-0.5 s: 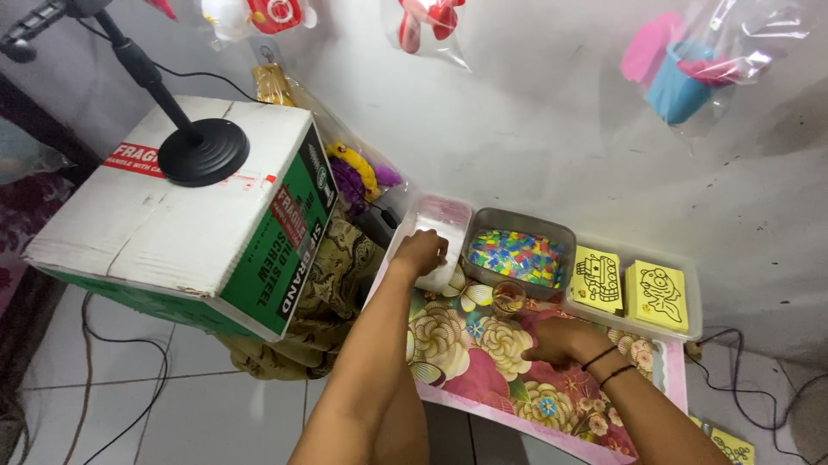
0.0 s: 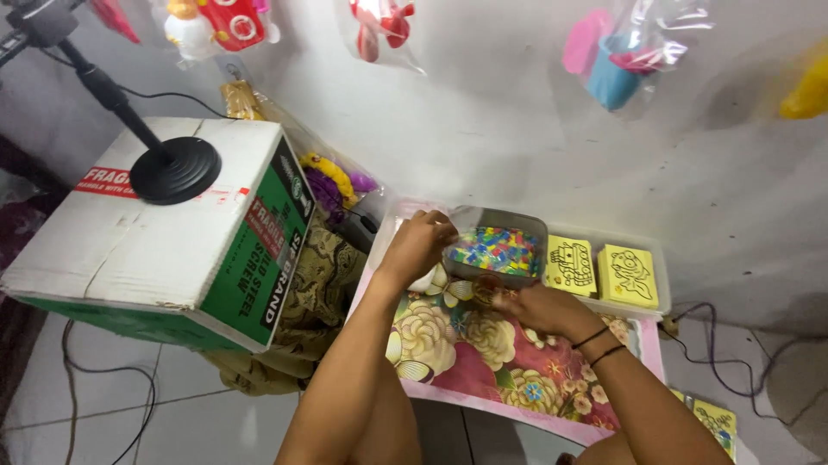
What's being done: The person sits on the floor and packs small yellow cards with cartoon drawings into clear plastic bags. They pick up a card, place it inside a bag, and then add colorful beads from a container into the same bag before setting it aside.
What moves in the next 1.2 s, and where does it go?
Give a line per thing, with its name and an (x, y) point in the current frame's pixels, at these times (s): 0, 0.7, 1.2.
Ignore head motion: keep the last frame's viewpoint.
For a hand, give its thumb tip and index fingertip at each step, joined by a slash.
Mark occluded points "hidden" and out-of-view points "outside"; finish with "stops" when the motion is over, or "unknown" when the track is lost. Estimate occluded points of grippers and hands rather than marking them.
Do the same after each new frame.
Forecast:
clear plastic bag: (459, 229) (540, 278) (534, 276)
left hand: (451, 240)/(453, 238) (517, 288)/(519, 262) (526, 285)/(505, 292)
right hand: (501, 306)/(538, 334) (568, 265)/(568, 266) (560, 261)/(555, 265)

